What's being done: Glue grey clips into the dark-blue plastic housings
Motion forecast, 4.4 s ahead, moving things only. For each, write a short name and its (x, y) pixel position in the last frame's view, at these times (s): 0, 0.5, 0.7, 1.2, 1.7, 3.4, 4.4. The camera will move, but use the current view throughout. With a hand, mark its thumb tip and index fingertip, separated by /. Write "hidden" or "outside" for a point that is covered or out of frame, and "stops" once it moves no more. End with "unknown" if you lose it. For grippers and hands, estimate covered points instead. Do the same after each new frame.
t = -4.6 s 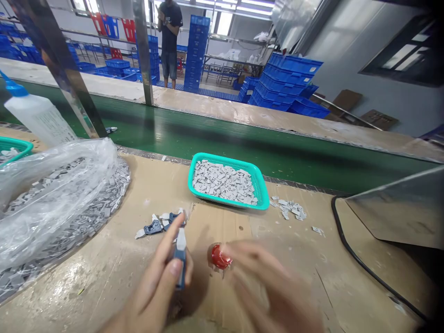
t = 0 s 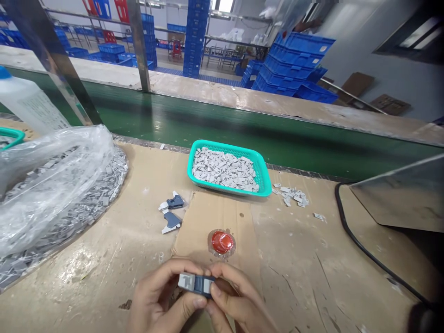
dark-blue housing with grey tips: (196, 284) (191, 273) (187, 283) (161, 223) (175, 226) (141, 123) (141, 123)
dark-blue housing with grey tips: (171, 222) (171, 222) (171, 222) hidden hidden (172, 223) (183, 249)
small grey clip: (207, 286) (191, 284) (184, 289) (167, 235) (189, 242) hidden hidden
small grey clip: hidden hidden hidden hidden hidden (234, 254) (239, 241)
left hand: (205, 286)/(202, 274) (185, 272)/(190, 223) (186, 277)/(205, 236) (166, 221)/(178, 199) (184, 238)/(170, 228) (176, 249)/(194, 232) (185, 248)/(188, 224)

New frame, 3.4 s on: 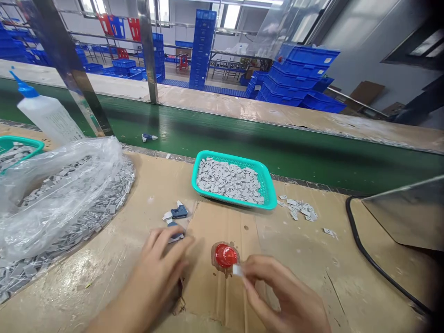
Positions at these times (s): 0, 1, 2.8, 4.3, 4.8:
dark-blue housing with grey tips: (176, 235) (186, 263) (199, 253) (170, 141) (170, 141)
dark-blue housing with grey tips: (177, 213) (177, 213) (177, 213) (202, 294) (192, 297)
small grey clip: (237, 270) (242, 257) (199, 257) hidden hidden
left hand: (178, 262)/(197, 245) (187, 261)/(191, 237) (197, 248)/(204, 233) (207, 293)/(202, 271) (221, 326)/(198, 284)
right hand: (250, 276)/(245, 269) (250, 268)/(248, 264) (219, 283)/(208, 268) unknown

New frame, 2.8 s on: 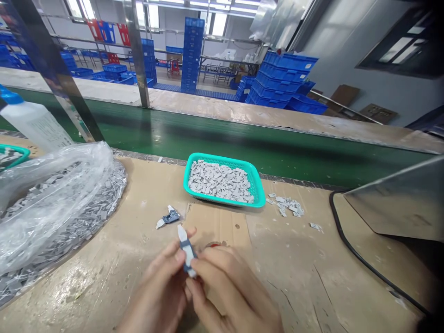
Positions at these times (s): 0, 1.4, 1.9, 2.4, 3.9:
dark-blue housing with grey tips: (187, 252) (158, 144) stops
dark-blue housing with grey tips: (169, 217) (191, 292) (182, 295) (182, 276) (193, 276)
left hand: (186, 247)/(195, 234) (196, 291)/(193, 271) (210, 322)/(189, 283) (201, 280)/(191, 265) (200, 280)/(196, 264)

